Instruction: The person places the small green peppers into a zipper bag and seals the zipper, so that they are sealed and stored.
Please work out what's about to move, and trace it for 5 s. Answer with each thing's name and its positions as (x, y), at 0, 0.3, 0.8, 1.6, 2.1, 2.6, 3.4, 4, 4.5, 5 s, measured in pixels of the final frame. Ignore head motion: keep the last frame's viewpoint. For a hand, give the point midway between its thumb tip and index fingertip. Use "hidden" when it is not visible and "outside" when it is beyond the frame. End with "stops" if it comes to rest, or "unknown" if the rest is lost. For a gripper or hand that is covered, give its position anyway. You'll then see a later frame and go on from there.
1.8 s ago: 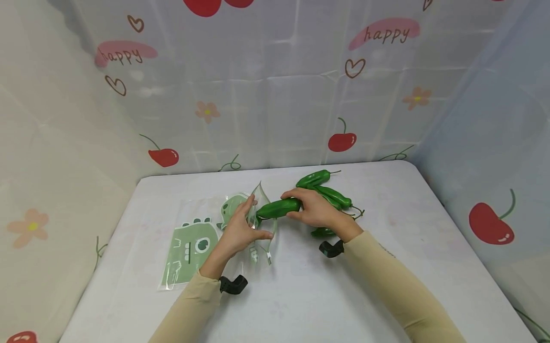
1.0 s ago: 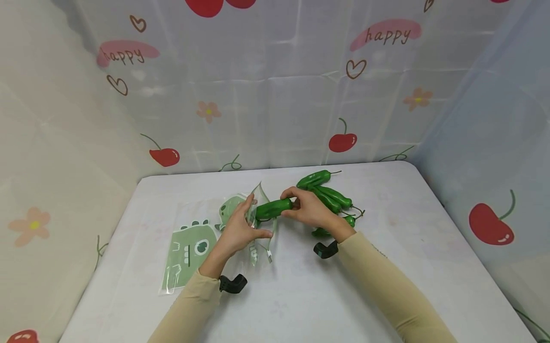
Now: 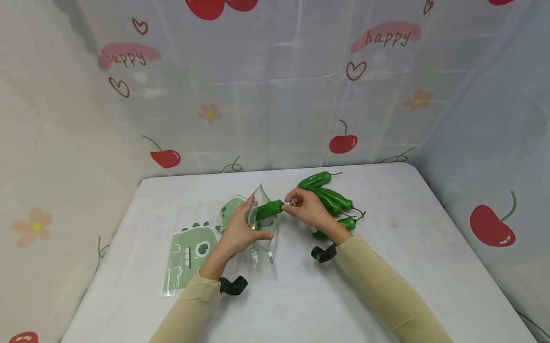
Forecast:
small green pepper: (265, 212) (263, 211) (261, 212) (254, 220) stops
right hand: (286, 205) (285, 204) (284, 201) (286, 209) (300, 210) (317, 214) (337, 217) (347, 223) (347, 229) (347, 234)

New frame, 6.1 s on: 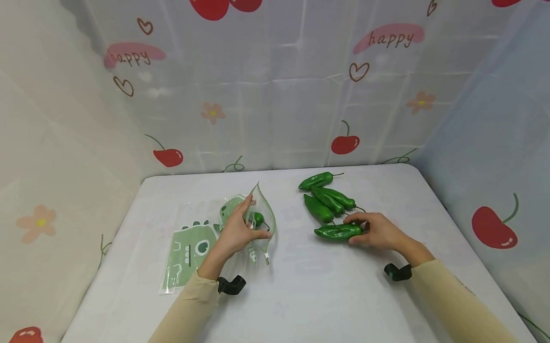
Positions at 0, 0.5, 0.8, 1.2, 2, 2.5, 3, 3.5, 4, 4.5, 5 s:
small green pepper: (339, 232) (340, 229) (342, 229) (343, 227) (328, 222) (314, 219) (304, 215) (295, 213) (289, 214) (283, 216) (277, 220)
right hand: (349, 234) (350, 231) (353, 230) (354, 229) (338, 223) (325, 220) (314, 216) (304, 214) (299, 213) (294, 213) (288, 216)

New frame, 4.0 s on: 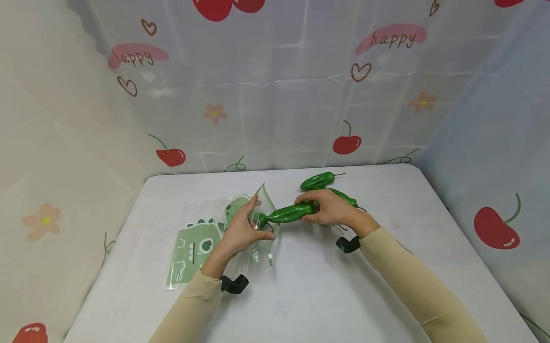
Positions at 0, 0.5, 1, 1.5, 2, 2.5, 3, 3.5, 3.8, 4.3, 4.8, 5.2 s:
small green pepper: (291, 213) (284, 216) (279, 219) (275, 221) (271, 222) (270, 222) (268, 222) (264, 221) (262, 221) (258, 221) (255, 220) hidden
right hand: (301, 213) (296, 213) (290, 216) (288, 218) (289, 217) (297, 212) (301, 212) (291, 213) (284, 213) (275, 215) stops

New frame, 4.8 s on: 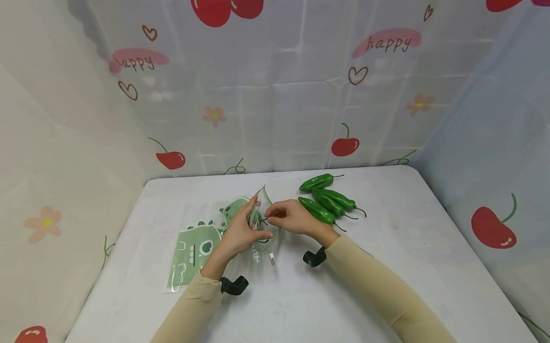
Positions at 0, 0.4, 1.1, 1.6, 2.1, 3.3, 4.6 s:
right hand: (269, 218) (272, 219) (291, 217) (308, 209) (329, 199) (346, 198) (347, 200)

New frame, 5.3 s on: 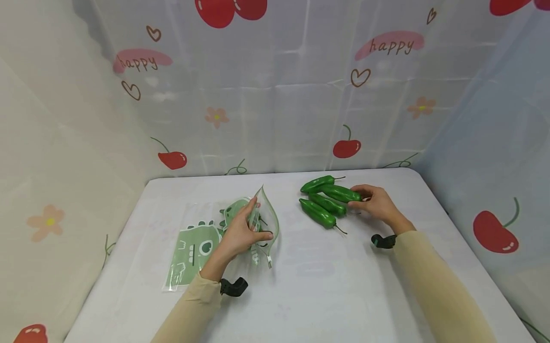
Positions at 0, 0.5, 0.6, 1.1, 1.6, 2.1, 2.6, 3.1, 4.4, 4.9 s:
small green pepper: (341, 193) (336, 193) (334, 193) (328, 195) (320, 197) (308, 202) (296, 206) (287, 212) (276, 218) (273, 221)
right hand: (351, 198) (347, 196) (346, 196) (340, 198) (333, 200) (323, 204) (312, 208) (303, 212) (293, 214) (291, 214)

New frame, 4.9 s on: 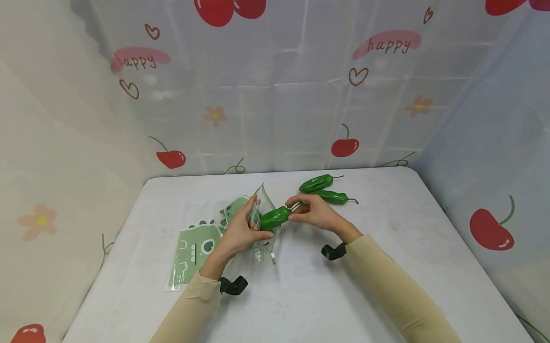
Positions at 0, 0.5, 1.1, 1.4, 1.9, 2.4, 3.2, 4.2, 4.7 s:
small green pepper: (272, 219) (269, 221) (266, 221) (264, 221) (261, 220) (260, 221) stops
right hand: (290, 212) (295, 208) (291, 208) (287, 209) (278, 211) (273, 214) (293, 205) (325, 207) (322, 213)

